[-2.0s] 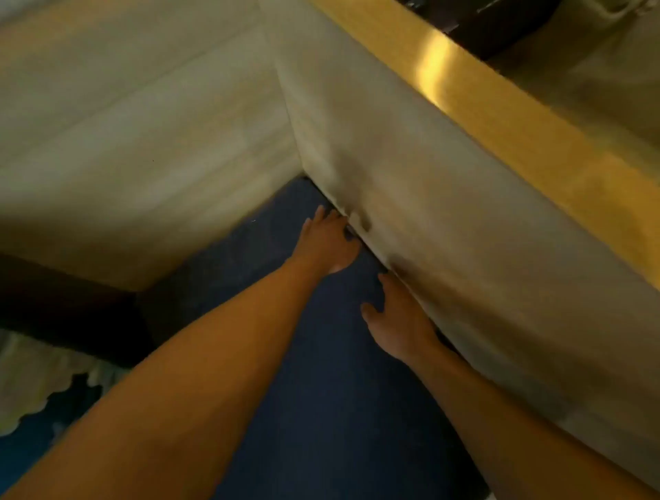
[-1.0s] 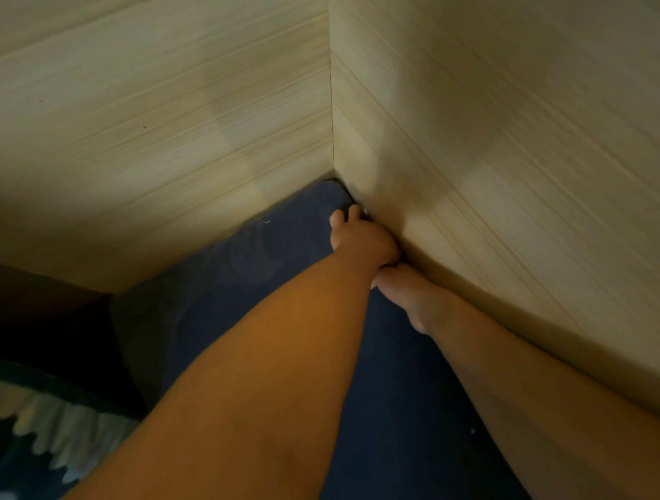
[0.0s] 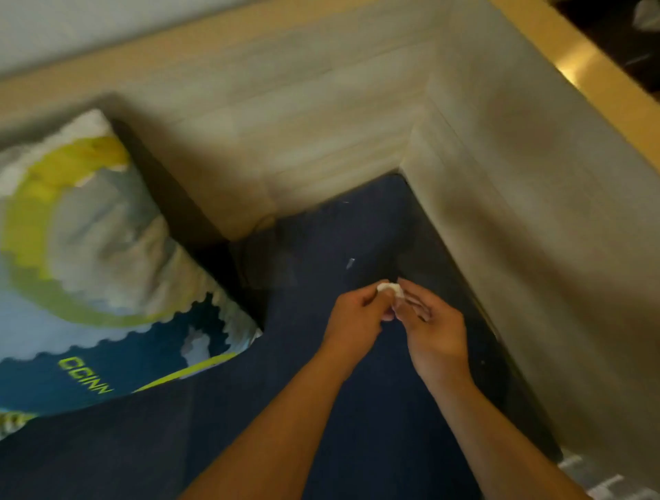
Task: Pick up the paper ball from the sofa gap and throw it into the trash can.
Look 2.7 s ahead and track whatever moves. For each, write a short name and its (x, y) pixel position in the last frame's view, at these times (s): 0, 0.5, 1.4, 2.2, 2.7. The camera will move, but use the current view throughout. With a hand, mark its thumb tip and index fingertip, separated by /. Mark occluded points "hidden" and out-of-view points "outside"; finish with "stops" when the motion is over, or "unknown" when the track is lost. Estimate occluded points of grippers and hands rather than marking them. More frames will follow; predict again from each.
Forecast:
small white paper ball: (390, 289) (199, 380) outside hidden hidden
left hand: (395, 286)/(409, 287) (206, 383)/(197, 373) outside outside outside
right hand: (393, 297)/(393, 277) (220, 385)/(195, 378) outside outside outside

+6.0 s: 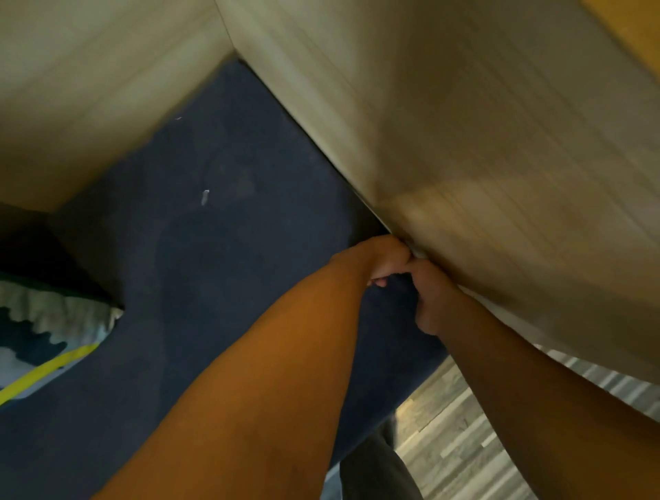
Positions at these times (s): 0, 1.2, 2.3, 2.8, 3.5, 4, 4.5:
small white paper ball: (418, 255) (344, 288) outside hidden hidden hidden hidden
left hand: (402, 253)/(404, 267) (343, 292)/(354, 281) outside outside outside outside (110, 158)/(104, 144)
right hand: (391, 261)/(389, 264) (348, 293)/(339, 297) outside outside outside (91, 193)/(102, 166) (143, 151)/(143, 124)

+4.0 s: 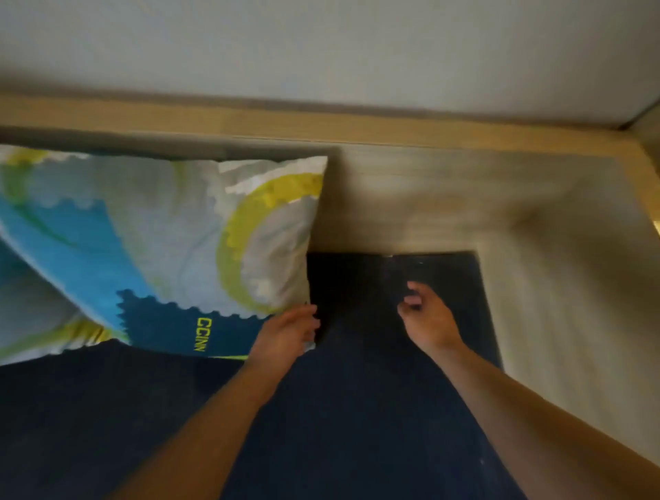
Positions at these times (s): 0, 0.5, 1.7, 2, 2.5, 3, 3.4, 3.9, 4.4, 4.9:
small white paper ball: (390, 256) (390, 256) (377, 257) (378, 252) (364, 266) (244, 357) outside outside hidden hidden
left hand: (314, 320)/(319, 307) (380, 262)/(373, 247) (383, 259)/(374, 260) (381, 254)/(377, 254) (362, 261)/(361, 258) (248, 365)/(248, 345) outside outside outside outside
right hand: (401, 301)/(405, 285) (397, 270)/(400, 252) (384, 267)/(379, 267) (380, 261)/(373, 251) (366, 266)/(366, 259) (250, 357)/(241, 342) outside outside outside (142, 310)/(148, 284)

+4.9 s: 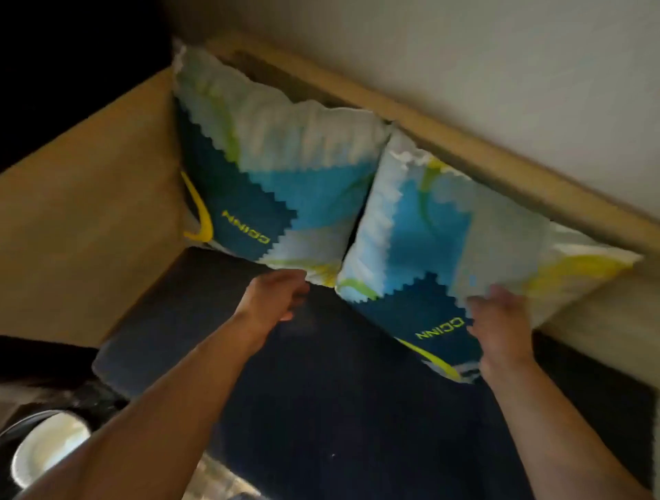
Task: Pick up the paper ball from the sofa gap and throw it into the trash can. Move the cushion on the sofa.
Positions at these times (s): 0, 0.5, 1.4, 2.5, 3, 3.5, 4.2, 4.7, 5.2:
patterned cushion with yellow arc: (464, 253) (474, 264) hidden outside outside outside outside outside hidden
patterned cushion with white zipper: (273, 170) (273, 170) (273, 170) (273, 170) (268, 188) (353, 234) (538, 339) (508, 348) (508, 348)
left hand: (303, 276)/(311, 279) (435, 168)/(392, 167) unknown
right hand: (462, 297)/(472, 282) (585, 269)/(583, 271) unknown

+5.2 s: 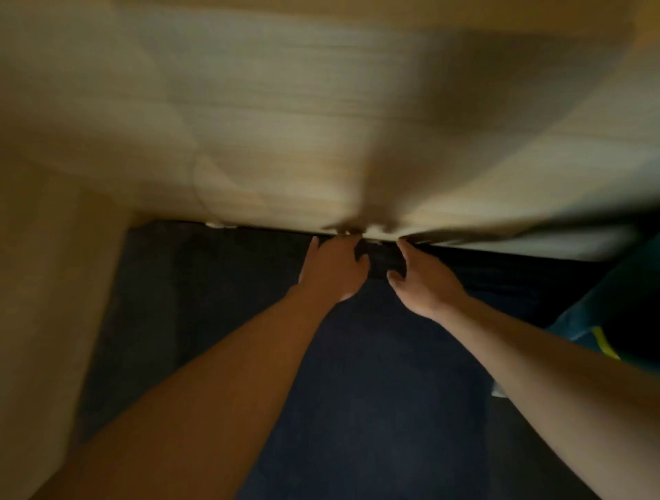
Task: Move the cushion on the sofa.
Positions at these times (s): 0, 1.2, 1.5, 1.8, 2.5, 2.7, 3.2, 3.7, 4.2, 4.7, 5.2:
small white paper ball: (373, 241) (349, 286) (339, 306) outside outside outside hidden hidden hidden hidden hidden
left hand: (363, 253)/(359, 234) (362, 233)/(367, 237) (347, 300)/(348, 294) outside outside outside outside (100, 390)/(111, 366) (193, 229)/(198, 211) (225, 220)/(227, 225) (219, 214)/(225, 229)
right hand: (387, 268)/(399, 242) (364, 262)/(354, 240) (359, 309)/(344, 292) outside outside outside outside (302, 353)/(293, 310) (237, 253)/(247, 223) (237, 236)/(240, 244) (226, 228)/(214, 224)

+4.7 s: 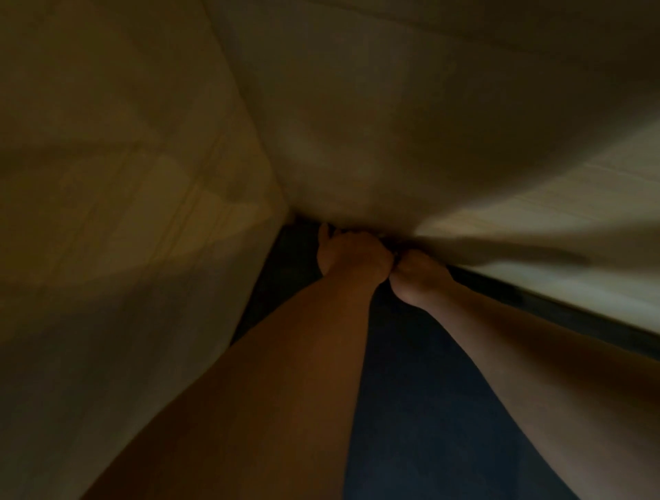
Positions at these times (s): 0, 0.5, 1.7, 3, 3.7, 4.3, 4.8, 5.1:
right hand: (394, 260)/(386, 268) (388, 249)/(371, 242) unknown

